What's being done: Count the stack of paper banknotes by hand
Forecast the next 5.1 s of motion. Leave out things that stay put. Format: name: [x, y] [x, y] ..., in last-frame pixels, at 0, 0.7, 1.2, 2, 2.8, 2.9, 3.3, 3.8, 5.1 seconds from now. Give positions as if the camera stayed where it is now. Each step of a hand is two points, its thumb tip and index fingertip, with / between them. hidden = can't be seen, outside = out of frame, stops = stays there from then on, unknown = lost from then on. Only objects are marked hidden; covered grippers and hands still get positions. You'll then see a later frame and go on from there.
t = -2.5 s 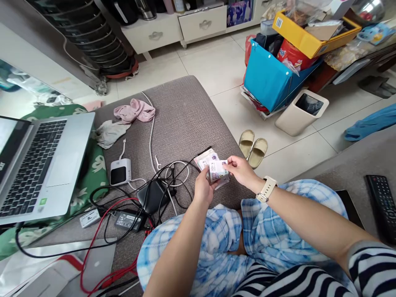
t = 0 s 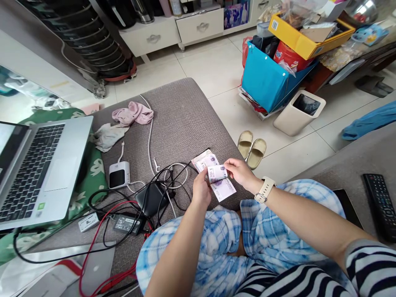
left hand: [207, 168]/[210, 165] [216, 172]/[212, 166] [208, 168]/[212, 164] [207, 168]/[211, 164] [214, 171]/[212, 165] [215, 172]/[212, 165] [211, 169]/[212, 165] [206, 168]/[211, 165] [214, 173]/[210, 166]

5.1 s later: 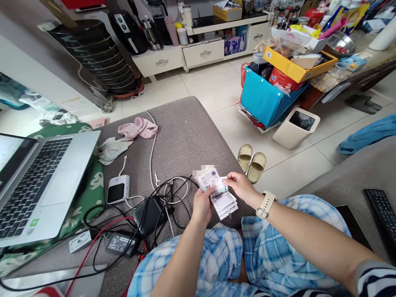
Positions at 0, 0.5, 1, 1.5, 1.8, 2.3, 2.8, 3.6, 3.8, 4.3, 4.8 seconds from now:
left hand: [216, 187]/[212, 180] [208, 182]/[212, 179] [206, 181]/[209, 177] [205, 181]/[208, 177] [205, 181]/[209, 178] [210, 183]/[209, 178] [218, 186]/[215, 179] [208, 180]/[211, 177] [208, 181]/[210, 177] [210, 182]/[211, 177] [213, 182]/[212, 177]

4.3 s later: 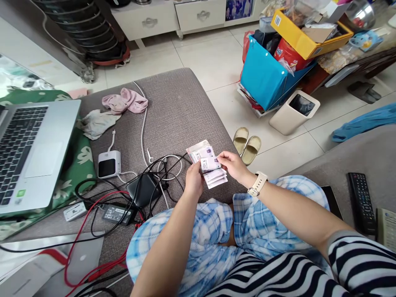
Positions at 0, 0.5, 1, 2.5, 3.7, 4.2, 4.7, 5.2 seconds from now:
left hand: [202, 161]/[204, 157] [206, 161]/[205, 157] [211, 165]/[207, 157] [202, 159]/[206, 157] [211, 165]/[208, 158] [205, 160]/[206, 157] stops

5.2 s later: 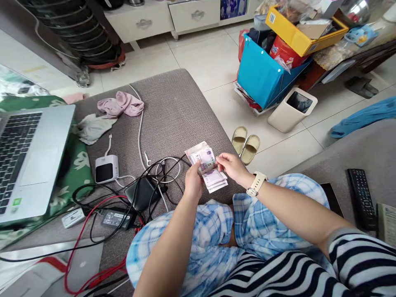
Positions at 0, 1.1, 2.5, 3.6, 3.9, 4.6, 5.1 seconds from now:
left hand: [200, 161]/[205, 158] [209, 166]/[206, 158] [201, 161]/[204, 158] [200, 161]/[204, 157] [203, 162]/[203, 157] [207, 164]/[205, 158] [200, 161]/[203, 158]

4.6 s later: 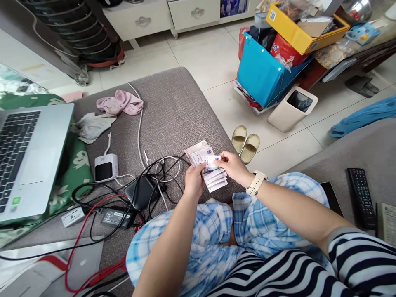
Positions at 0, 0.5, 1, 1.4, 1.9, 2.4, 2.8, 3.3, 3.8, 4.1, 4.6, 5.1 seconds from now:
left hand: [206, 163]/[205, 157] [199, 160]/[203, 157] [198, 160]/[202, 157] [198, 159]/[202, 158] [203, 161]/[202, 157] [208, 165]/[205, 157] [200, 160]/[203, 156] [199, 159]/[201, 157] [198, 159]/[200, 157] [198, 159]/[201, 157] [205, 162]/[202, 156] [209, 164]/[206, 157]

